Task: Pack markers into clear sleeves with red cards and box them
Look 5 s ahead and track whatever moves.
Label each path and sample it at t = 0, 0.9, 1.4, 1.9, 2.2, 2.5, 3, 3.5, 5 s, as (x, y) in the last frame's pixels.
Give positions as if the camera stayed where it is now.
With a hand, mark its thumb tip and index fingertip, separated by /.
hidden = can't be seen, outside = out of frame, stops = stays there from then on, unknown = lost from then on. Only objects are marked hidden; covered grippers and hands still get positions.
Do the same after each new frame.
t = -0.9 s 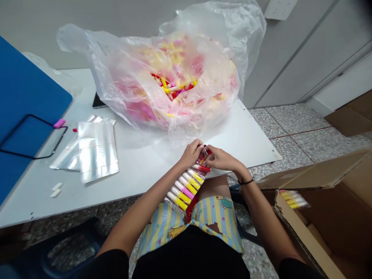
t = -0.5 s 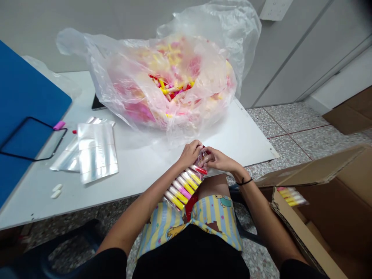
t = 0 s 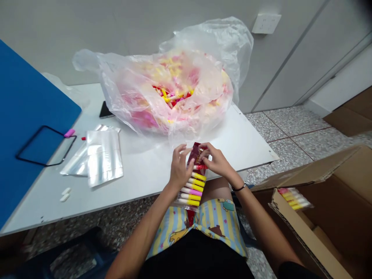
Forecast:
clear sleeve filled with markers: (192, 187) (191, 194) (193, 198) (197, 197) (201, 204) (196, 214) (198, 221) (191, 218) (203, 204)
dark red printed card: (196, 155) (196, 156) (196, 159) (200, 161) (201, 170) (207, 177) (209, 173) (246, 128) (226, 152)
left hand: (195, 159)/(195, 151) (210, 171)/(207, 172) (210, 186)/(206, 173) (190, 174)/(184, 160) (199, 183)/(200, 182) (199, 183)/(201, 180) (216, 210)/(192, 168) (201, 202)/(179, 173) (194, 197)/(204, 204)
right hand: (205, 159)/(198, 148) (202, 151)/(202, 152) (209, 153)/(206, 153) (206, 176)/(207, 177) (210, 182)/(209, 186) (217, 178)/(216, 170) (212, 162)/(210, 161) (276, 129)/(277, 122) (215, 198)/(201, 193)

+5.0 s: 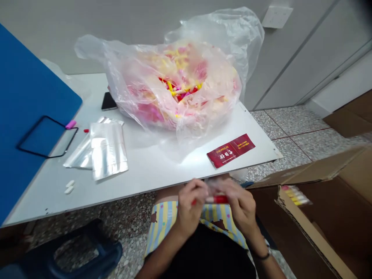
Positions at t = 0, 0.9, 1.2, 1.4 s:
clear sleeve filled with markers: (214, 198) (248, 217) (343, 225) outside
left hand: (205, 192)/(213, 199) (237, 227)/(225, 198) (233, 215)/(232, 212) (228, 213)/(228, 213)
right hand: (227, 193)/(213, 188) (256, 235)/(248, 221) unknown

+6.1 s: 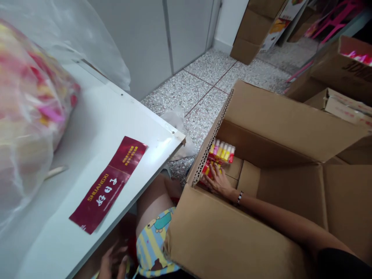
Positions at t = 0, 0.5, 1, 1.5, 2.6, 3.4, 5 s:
clear sleeve filled with markers: (209, 170) (208, 172) (212, 167) (213, 165) (211, 159) (211, 164) hidden
right hand: (209, 185)/(204, 174) (212, 183)/(207, 167) (207, 176)/(199, 170) (205, 171)/(198, 169) (202, 171)/(198, 169) (220, 156)/(221, 142) unknown

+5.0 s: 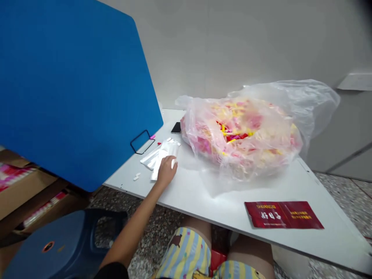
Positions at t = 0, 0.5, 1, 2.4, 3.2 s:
empty clear plastic sleeve: (164, 159) (167, 165) (164, 153) (148, 122) (134, 117)
left hand: (176, 163)/(176, 159) (171, 152)/(168, 147) (158, 141)/(160, 138) (150, 120)/(154, 120) (122, 106)/(131, 107)

